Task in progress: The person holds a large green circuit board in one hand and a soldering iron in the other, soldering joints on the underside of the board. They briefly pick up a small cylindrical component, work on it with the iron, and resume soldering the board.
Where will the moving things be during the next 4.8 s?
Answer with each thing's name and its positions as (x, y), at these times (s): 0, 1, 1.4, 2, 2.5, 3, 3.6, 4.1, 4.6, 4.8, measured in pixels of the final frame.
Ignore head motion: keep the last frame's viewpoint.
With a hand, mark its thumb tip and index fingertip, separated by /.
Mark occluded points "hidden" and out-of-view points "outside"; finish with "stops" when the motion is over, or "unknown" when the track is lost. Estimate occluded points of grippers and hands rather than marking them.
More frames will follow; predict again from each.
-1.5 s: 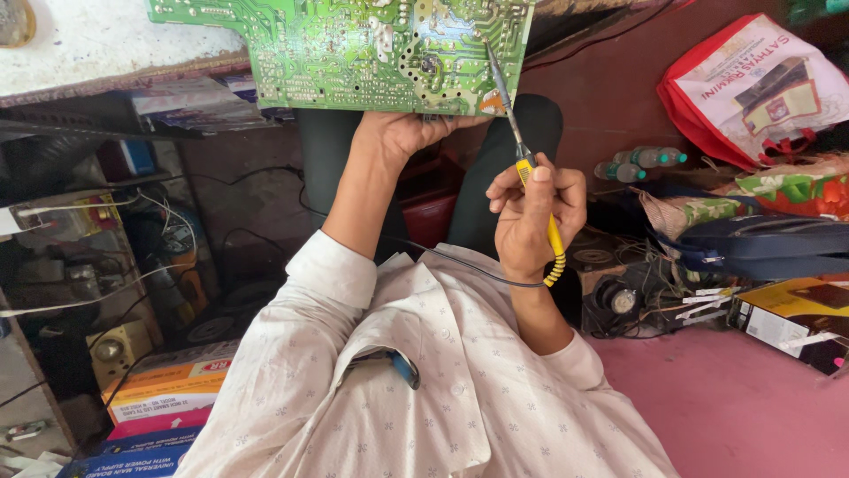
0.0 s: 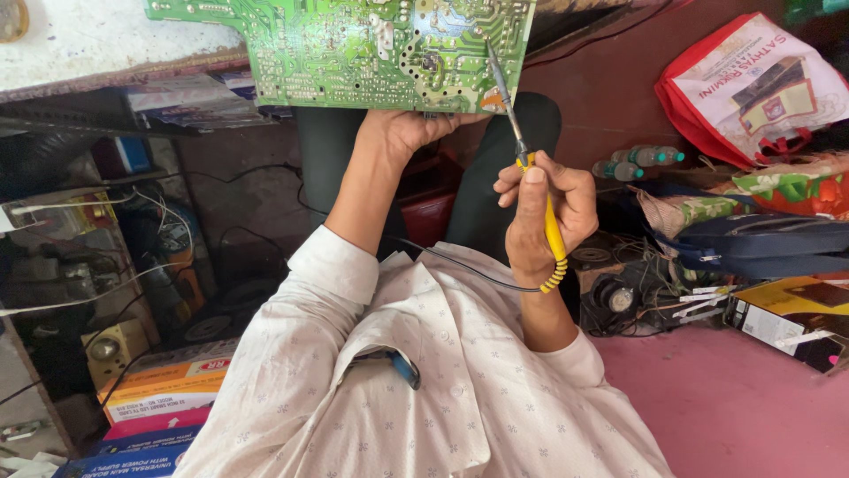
green circuit board: (378, 46) (375, 51) (366, 52) outside outside outside (388, 51) (385, 56) stops
yellow-handled soldering iron: (525, 162) (556, 166) (601, 67) (491, 54) outside (266, 40) (540, 157) stops
left hand: (420, 48)/(466, 53) (415, 48)/(462, 50) (413, 55)/(455, 53) (470, 28)/(498, 0) (464, 21)/(493, 9) (445, 43)/(478, 39) (427, 49)/(469, 49) (426, 52)/(466, 51) (428, 59)/(462, 57) (428, 58)/(462, 57)
right hand: (534, 174)/(539, 164) (578, 170)/(575, 174) (629, 68)/(609, 70) (522, 23)/(509, 35) outside (240, 43)/(239, 35) (550, 169)/(554, 154) (540, 168)/(544, 155) (543, 174)/(548, 157) (548, 172)/(551, 158)

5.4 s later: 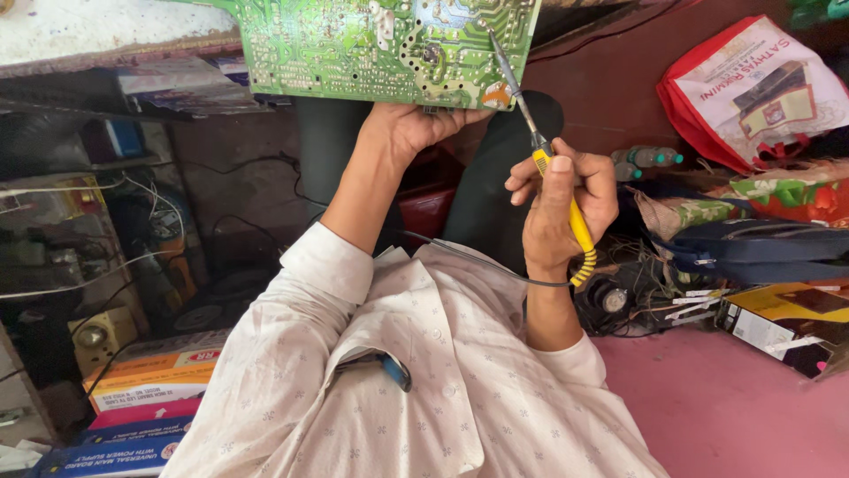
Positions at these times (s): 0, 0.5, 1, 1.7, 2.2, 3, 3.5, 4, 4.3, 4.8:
green circuit board: (382, 46) (369, 39) (361, 39) (388, 45) (374, 38) stops
yellow-handled soldering iron: (543, 157) (626, 122) (627, 98) (553, 143) (516, 152) stops
right hand: (564, 161)/(558, 153) (660, 118)/(632, 125) (656, 98)/(633, 92) (574, 143)/(566, 135) (516, 163)/(520, 152) (532, 157)/(529, 155) (539, 155)/(534, 153) (533, 162)/(531, 153) (525, 165)/(525, 155) (533, 158)/(530, 153)

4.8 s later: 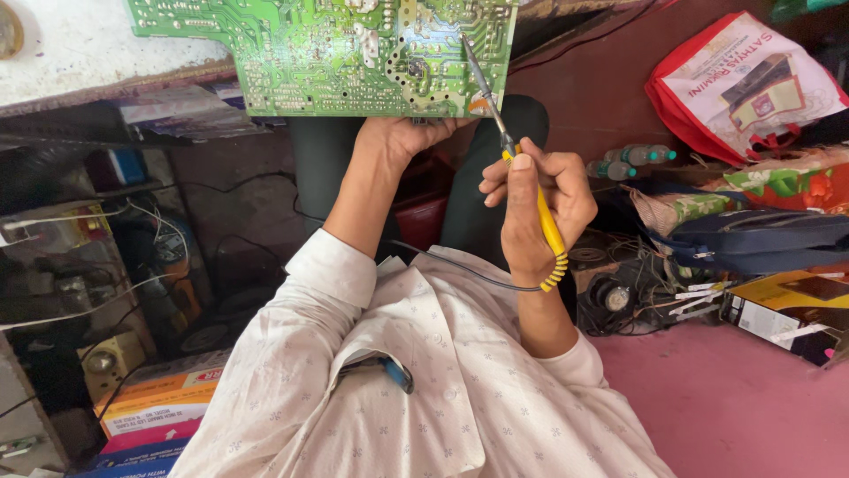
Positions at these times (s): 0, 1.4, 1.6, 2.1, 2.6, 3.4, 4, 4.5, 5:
left hand: (426, 58)/(452, 67) (410, 68)/(438, 69) (410, 65)/(441, 65) (413, 65)/(443, 66) (417, 65)/(445, 70) (425, 66)/(448, 74) (428, 66)/(458, 76) (414, 62)/(445, 62) (415, 51)/(450, 49)
right hand: (524, 159)/(521, 154) (516, 162)/(516, 153) (517, 163)/(516, 156) (515, 166)/(517, 156) (522, 168)/(522, 156) (505, 174)/(510, 162) (505, 169)/(508, 158) stops

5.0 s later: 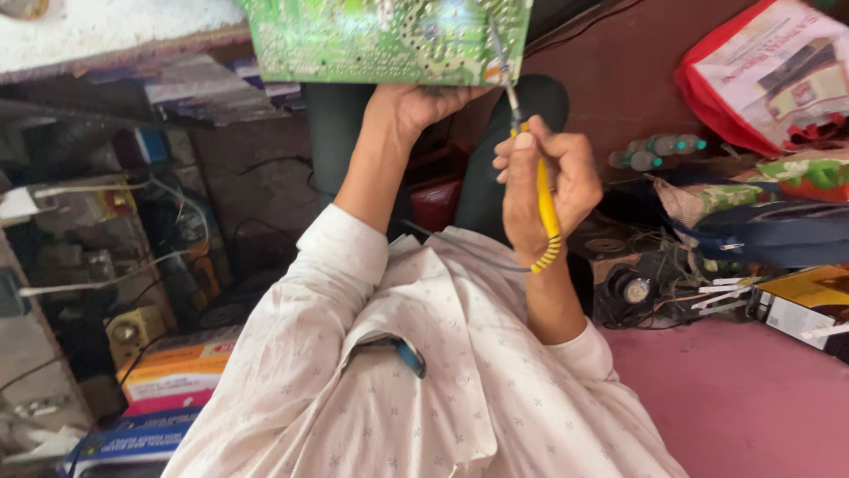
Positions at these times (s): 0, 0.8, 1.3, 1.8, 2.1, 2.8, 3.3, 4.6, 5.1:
green circuit board: (387, 39) (397, 55) (395, 54) (388, 42) (383, 37) (379, 32) (427, 59) (386, 40) (381, 35)
yellow-handled soldering iron: (520, 129) (529, 129) (526, 128) (524, 130) (525, 130) (526, 128) (613, 137) (648, 32) (670, 53)
black cylindrical capacitor: hidden hidden hidden hidden hidden hidden hidden (423, 142) (459, 116)
left hand: (433, 24)/(469, 22) (440, 28)/(482, 30) (435, 26)/(478, 27) (443, 22)/(481, 32) (440, 23)/(483, 32) (427, 30)/(466, 32) (414, 70)/(459, 67) (395, 127)/(432, 137) (450, 103)/(470, 96)
right hand: (524, 137)/(528, 133) (535, 136)/(538, 129) (529, 137)/(533, 130) (528, 139)/(532, 130) (532, 140)/(537, 131) (538, 138)/(540, 127) (639, 144)/(635, 128) (683, 18)/(654, 22) (706, 47)/(666, 56)

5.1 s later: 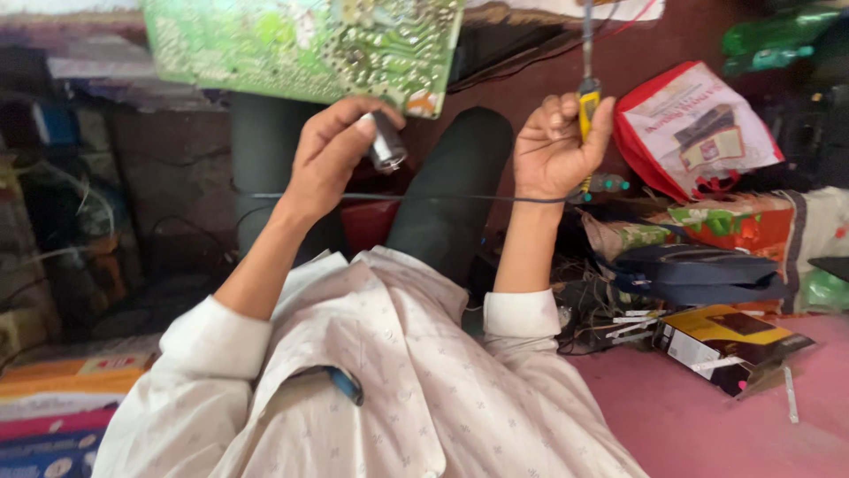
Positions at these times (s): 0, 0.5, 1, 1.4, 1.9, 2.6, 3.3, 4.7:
green circuit board: (305, 48) outside outside stops
yellow-handled soldering iron: (588, 106) (545, 87) (578, 130) (558, 121) (550, 120) (545, 121) (544, 121) (552, 96)
black cylindrical capacitor: (383, 141) outside (512, 0) outside outside outside outside hidden
left hand: (374, 127)/(397, 122) outside outside outside outside outside outside outside
right hand: (617, 106)/(583, 108) (577, 86)/(539, 91) (605, 124)/(583, 132) (580, 116)/(561, 124) (571, 115)/(553, 122) (565, 115)/(549, 119) (562, 116)/(547, 116) (577, 97)/(558, 96)

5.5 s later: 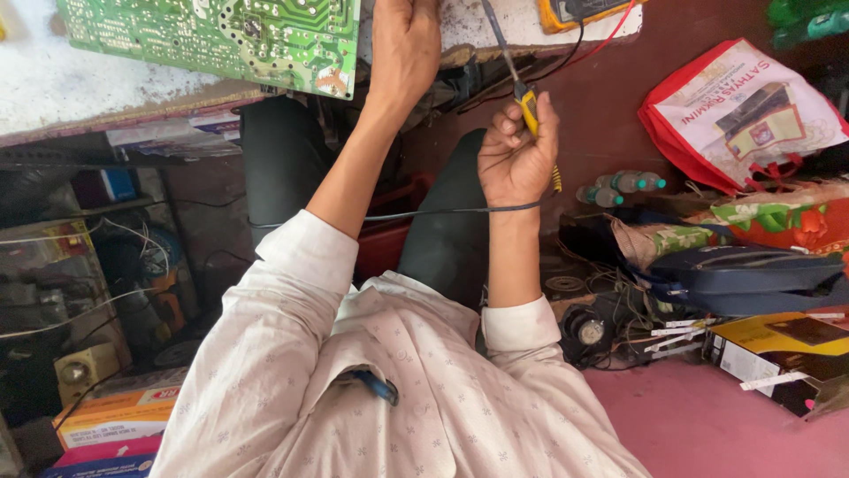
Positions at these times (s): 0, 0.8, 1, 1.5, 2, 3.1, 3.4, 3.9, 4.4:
yellow-handled soldering iron: (527, 105) (512, 110) (509, 109) (506, 106) (505, 107) (533, 111) (544, 108) (529, 101) (519, 105)
left hand: outside/(428, 9) outside/(431, 8) outside/(433, 0) outside outside outside outside outside outside
right hand: (551, 98)/(531, 106) (531, 99)/(515, 113) (526, 101)/(510, 107) (521, 102)/(512, 107) (522, 102)/(510, 104) (556, 104)/(535, 110) (573, 106)/(545, 111) (555, 96)/(530, 104) (541, 97)/(517, 107)

